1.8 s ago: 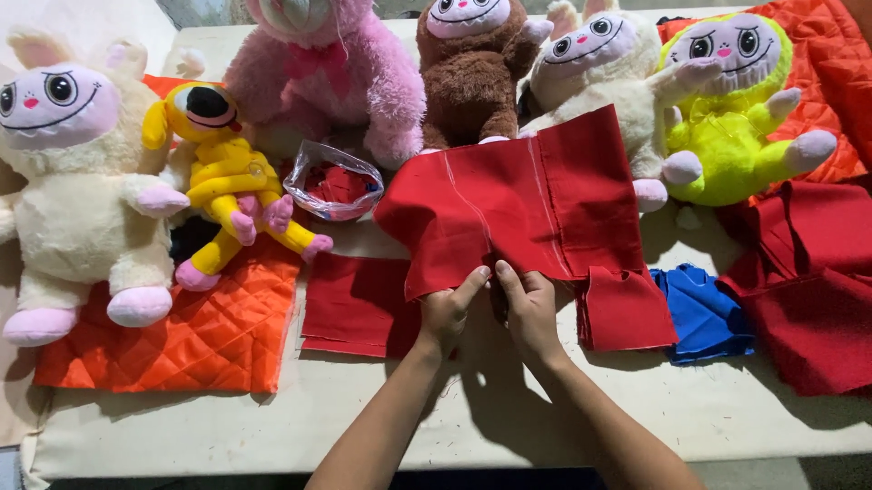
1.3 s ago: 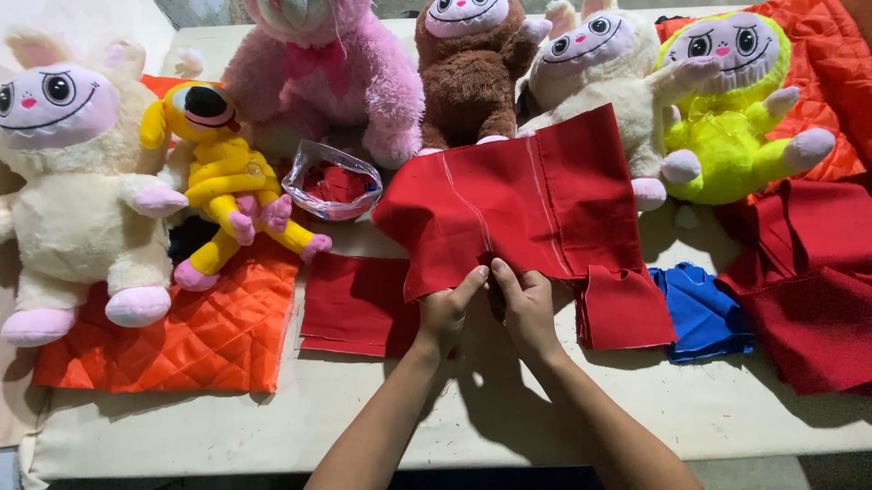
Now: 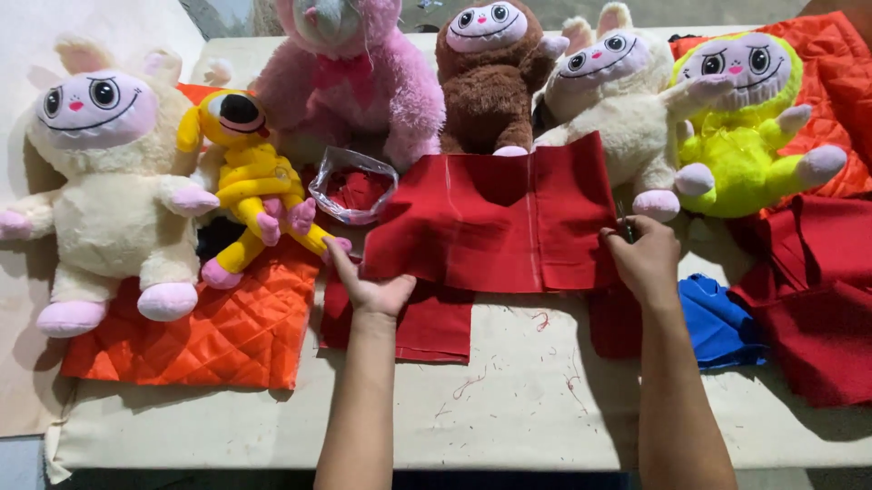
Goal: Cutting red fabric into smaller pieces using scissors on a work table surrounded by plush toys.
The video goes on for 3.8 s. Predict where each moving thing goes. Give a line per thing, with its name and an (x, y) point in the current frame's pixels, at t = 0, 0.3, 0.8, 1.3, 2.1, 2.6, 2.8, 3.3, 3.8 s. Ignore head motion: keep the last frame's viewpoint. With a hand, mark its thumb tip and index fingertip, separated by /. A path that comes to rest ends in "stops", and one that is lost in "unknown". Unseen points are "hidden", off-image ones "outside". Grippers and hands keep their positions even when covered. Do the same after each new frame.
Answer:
large red fabric with chalk lines: (497, 222) (521, 246) (517, 255) (526, 248) (495, 222) (481, 234) (481, 221) stops
small black scissors: (625, 229) (641, 202) (544, 254) (533, 268) (514, 274) (536, 275) (535, 268) (533, 276) (506, 276)
left hand: (335, 226)/(380, 225) (437, 236)/(433, 232) (434, 248)/(414, 218) (454, 222)/(445, 219) (424, 213)/(433, 183) (396, 259)/(427, 228) (462, 255)/(458, 250) (471, 241)/(476, 235) (483, 258)/(488, 252)
right hand: (607, 233)/(616, 222) (630, 201)/(633, 188) (547, 267)/(545, 245) (534, 282)/(536, 261) (511, 294)/(492, 264) (525, 282)/(516, 274) (526, 276)/(512, 243) (535, 279)/(525, 247) (516, 282)/(494, 278)

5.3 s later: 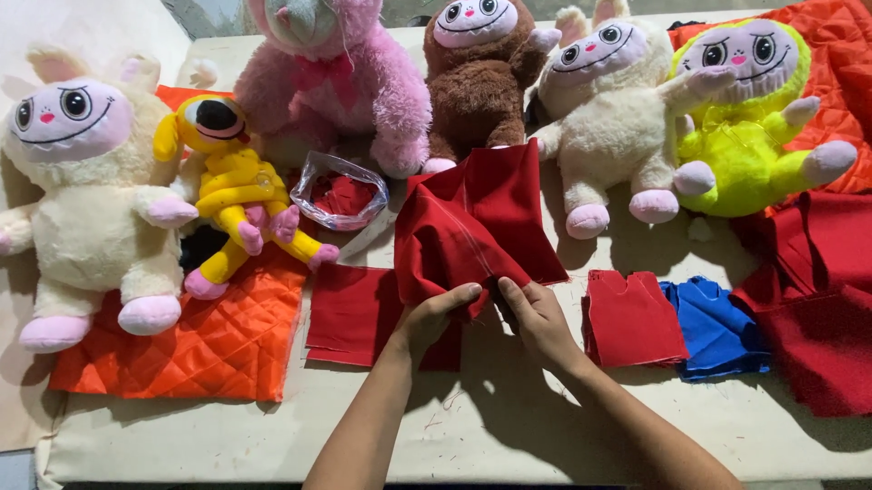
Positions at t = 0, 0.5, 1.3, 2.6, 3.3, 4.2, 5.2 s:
large red fabric with chalk lines: (476, 229) (479, 229) (476, 227) (475, 230) (468, 226) (519, 224) (522, 221)
small black scissors: (500, 299) (501, 299) (500, 290) hidden hidden hidden (493, 274)
left hand: (486, 299)/(494, 288) (481, 295)/(496, 287) (488, 292)/(491, 281) (506, 296)/(489, 275) (404, 211)/(423, 232) (450, 269)/(447, 262) (472, 271)/(449, 234)
right hand: (507, 275)/(503, 308) (508, 277)/(504, 307) (502, 267)/(506, 299) (488, 249)/(486, 258) (541, 257)/(542, 288) (559, 223)/(549, 219) (495, 257)/(478, 270)

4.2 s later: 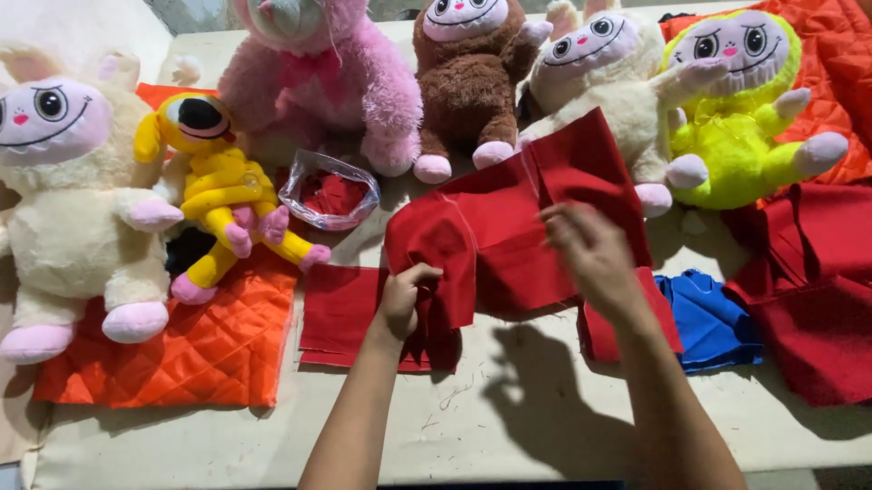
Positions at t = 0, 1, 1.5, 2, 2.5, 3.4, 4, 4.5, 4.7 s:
small black scissors: hidden (490, 272) (488, 266) (488, 260) (527, 259) (507, 258) (483, 277) stops
left hand: (447, 267)/(443, 260) (469, 269)/(445, 232) (466, 271)/(447, 231) (469, 274)/(449, 235) (389, 218)/(406, 207) (443, 241)/(413, 217) (431, 222)/(434, 204) (439, 246)/(445, 218) (453, 272)/(453, 219)
right hand: (556, 220)/(546, 216) (492, 254)/(475, 268) (493, 251)/(471, 255) (492, 246)/(471, 243) (523, 225)/(523, 261) (510, 267)/(500, 248) (486, 269)/(490, 307) (484, 269)/(485, 303) (484, 266)/(483, 299)

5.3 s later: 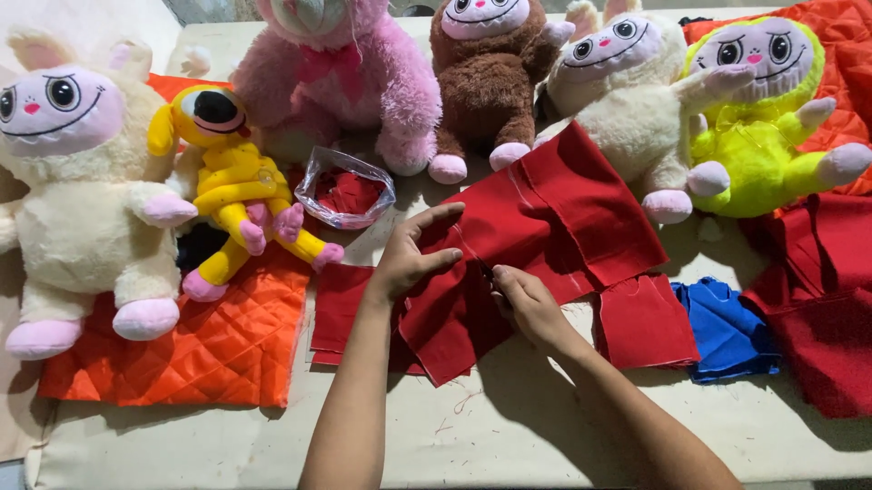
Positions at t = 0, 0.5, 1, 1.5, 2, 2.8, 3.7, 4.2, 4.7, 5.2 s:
left hand: (462, 254)/(461, 205) (463, 258)/(461, 205) (466, 261)/(464, 205) (468, 264)/(465, 207) (476, 272)/(474, 212) (477, 273)/(473, 208) (494, 290)/(494, 219) (472, 266)/(474, 217) (490, 289)/(491, 231) (483, 269)/(492, 227)

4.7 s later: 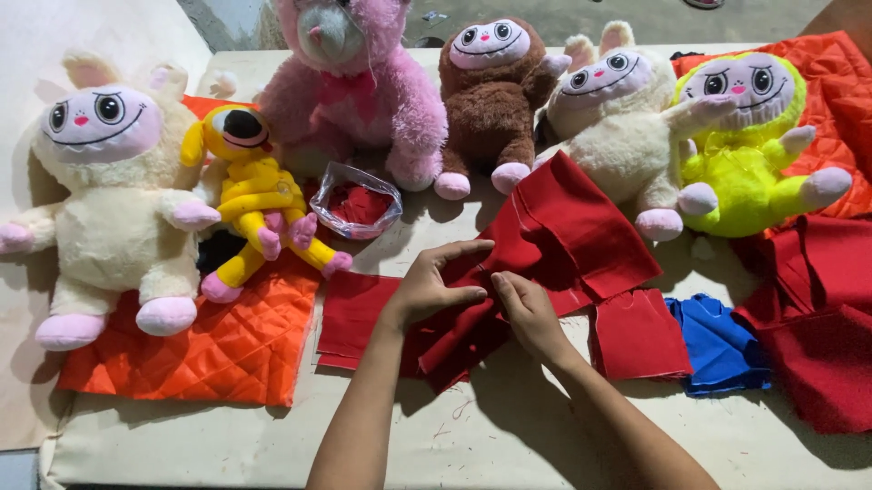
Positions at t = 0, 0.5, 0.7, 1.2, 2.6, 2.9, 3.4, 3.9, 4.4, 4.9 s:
large red fabric with chalk lines: (542, 246) (543, 247) (543, 247) (550, 248) (556, 234) stops
small red fabric rectangle: hidden hidden hidden hidden (444, 321) (440, 314) (443, 305) (401, 328) stops
small black scissors: (492, 284) (491, 282) (493, 283) (495, 282) (495, 289) (508, 291) (541, 278) (496, 293) (484, 298) (473, 297)
left hand: (488, 296)/(490, 241) (482, 276)/(491, 237) (487, 286)/(493, 235) (491, 296)/(479, 213) (463, 261)/(445, 195) (412, 231)/(398, 192) (402, 260)/(393, 221) (351, 288)/(348, 269) (345, 292)/(336, 279) (353, 305)/(341, 295)
right hand: (497, 275)/(491, 304) (499, 273)/(497, 306) (499, 273)/(498, 306) (500, 271)/(503, 308) (462, 308)/(472, 303) (487, 320)/(492, 311) (515, 299)/(519, 296) (475, 308)/(479, 305) (477, 307)/(478, 291) (472, 310)/(475, 291)

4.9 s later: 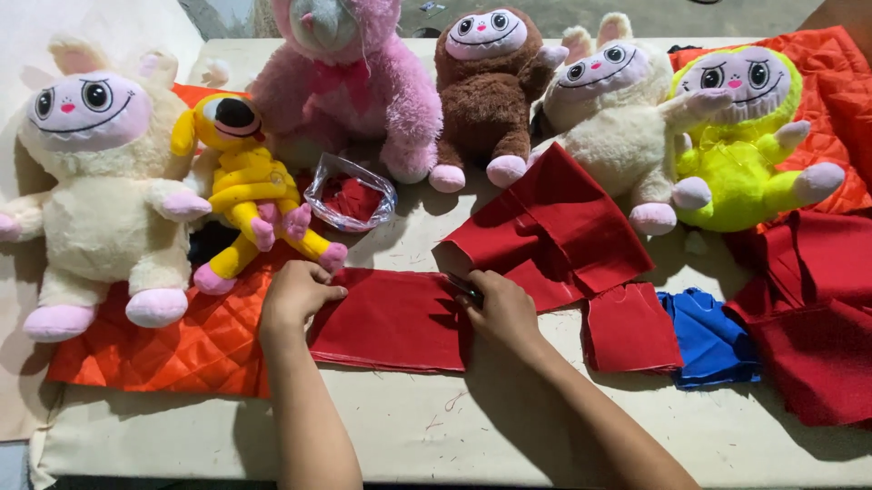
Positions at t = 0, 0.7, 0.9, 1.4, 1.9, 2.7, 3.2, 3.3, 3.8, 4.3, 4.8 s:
large red fabric with chalk lines: (549, 229) (549, 229) (549, 229) (549, 229) (529, 235) (486, 284) (480, 270) (477, 277) (462, 290) (470, 286) (473, 285)
small black scissors: (466, 290) (461, 296) (458, 295) (565, 239) (632, 223) (598, 237) (632, 230) (630, 232) (577, 241) (595, 234) (621, 230)
left hand: (345, 298)/(334, 288) (326, 300)/(319, 291) (328, 308)/(328, 290) (455, 259)/(429, 273) (444, 232)/(447, 242) (410, 245)/(414, 246) (361, 227)/(363, 225) (358, 231)/(364, 230) (349, 249)/(359, 242) (383, 248)/(386, 249) (397, 238)/(395, 253)
right hand: (465, 303)/(468, 284) (461, 299)/(461, 285) (463, 295)/(460, 286) (552, 230)/(565, 220) (621, 224)/(628, 216) (576, 241)/(591, 226) (604, 242)/(600, 227) (606, 243)/(606, 233) (571, 247)/(589, 245) (599, 258)/(627, 223) (623, 242)/(642, 238)

